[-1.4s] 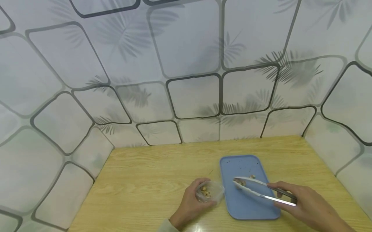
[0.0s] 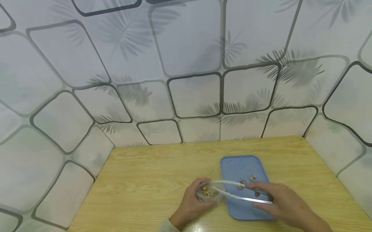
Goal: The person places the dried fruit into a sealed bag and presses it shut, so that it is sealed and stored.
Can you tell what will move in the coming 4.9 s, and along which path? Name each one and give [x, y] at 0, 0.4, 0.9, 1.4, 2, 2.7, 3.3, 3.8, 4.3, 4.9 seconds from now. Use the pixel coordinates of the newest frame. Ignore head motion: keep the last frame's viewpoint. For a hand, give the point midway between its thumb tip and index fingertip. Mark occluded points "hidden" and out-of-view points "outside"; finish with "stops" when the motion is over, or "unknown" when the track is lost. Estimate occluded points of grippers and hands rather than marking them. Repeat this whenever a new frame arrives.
metal tongs with white tips: [243, 191] [247, 188] [256, 192] [262, 195] [265, 195] [265, 195] [265, 196] [264, 195] [260, 190] [246, 187]
brown dried fruit piece: [240, 188] [240, 188] [240, 188] [240, 188] [240, 188] [240, 188] [241, 187] [241, 185] [236, 182] [222, 180]
right hand: [248, 195] [253, 193] [261, 197] [265, 199] [269, 200] [269, 200] [268, 201] [268, 200] [263, 194] [249, 190]

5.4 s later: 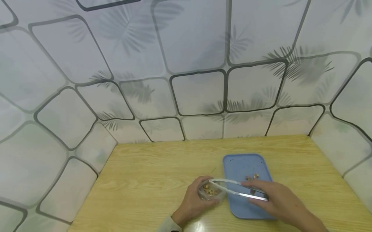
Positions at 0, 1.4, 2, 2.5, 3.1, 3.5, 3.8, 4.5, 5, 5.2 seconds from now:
metal tongs with white tips: [240, 189] [253, 185] [262, 187] [266, 188] [269, 188] [270, 189] [270, 189] [270, 191] [269, 190] [268, 189]
right hand: [244, 193] [256, 188] [267, 192] [270, 193] [272, 193] [273, 193] [274, 193] [275, 195] [273, 196] [271, 194]

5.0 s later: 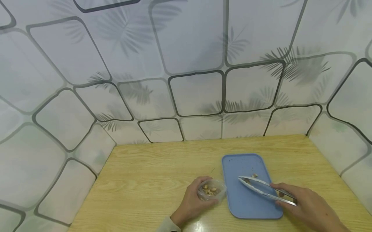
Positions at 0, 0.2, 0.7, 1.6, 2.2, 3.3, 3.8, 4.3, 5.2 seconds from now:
metal tongs with white tips: [268, 190] [266, 189] [254, 183] [234, 185] [241, 186] [267, 186] [272, 186] [275, 186] [279, 189]
brown dried fruit piece: [248, 181] [245, 180] [233, 176] [212, 181] [212, 186] hidden hidden hidden hidden
right hand: [272, 195] [270, 193] [259, 186] [240, 189] [247, 190] [271, 190] [276, 191] [279, 189] [282, 193]

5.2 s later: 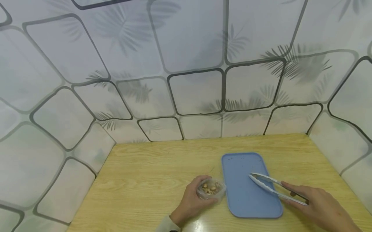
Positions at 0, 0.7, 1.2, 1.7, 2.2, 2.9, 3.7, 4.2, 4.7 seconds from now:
metal tongs with white tips: [279, 188] [275, 186] [264, 183] [244, 184] [231, 184] [244, 178] [283, 174] [294, 176] [293, 175]
brown dried fruit piece: [255, 176] [252, 175] [240, 173] [222, 177] [209, 180] hidden hidden hidden hidden
right hand: [282, 192] [277, 190] [267, 187] [249, 187] [236, 187] [249, 180] [288, 176] [298, 177] [292, 168]

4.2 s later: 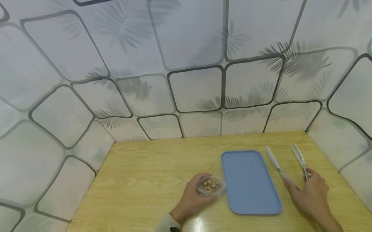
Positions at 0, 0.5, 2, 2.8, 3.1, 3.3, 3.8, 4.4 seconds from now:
clear plastic zip bag: [211, 186] [211, 185] [214, 180] [219, 181] stops
left hand: [214, 186] [214, 184] [217, 172] [215, 173] [213, 171] [212, 171] [212, 172] [210, 166]
right hand: [297, 174] [291, 164] [227, 174] [232, 171] [233, 169] [230, 172] [229, 173] [233, 175]

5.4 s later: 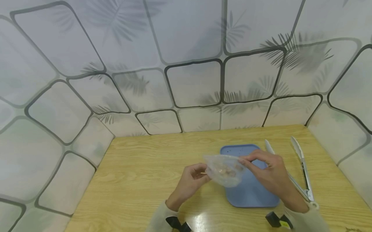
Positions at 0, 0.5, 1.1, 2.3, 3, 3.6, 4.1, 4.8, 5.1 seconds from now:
clear plastic zip bag: [224, 170] [223, 169] [221, 170] [225, 170] [229, 167] [231, 166] [235, 169] [229, 177] [228, 180]
left hand: [213, 172] [214, 170] [214, 167] [213, 181] [216, 180] [214, 183] [211, 187] [214, 166] [212, 169]
right hand: [241, 163] [239, 164] [236, 168] [244, 159] [246, 157] [249, 157] [257, 153] [243, 163] [241, 165]

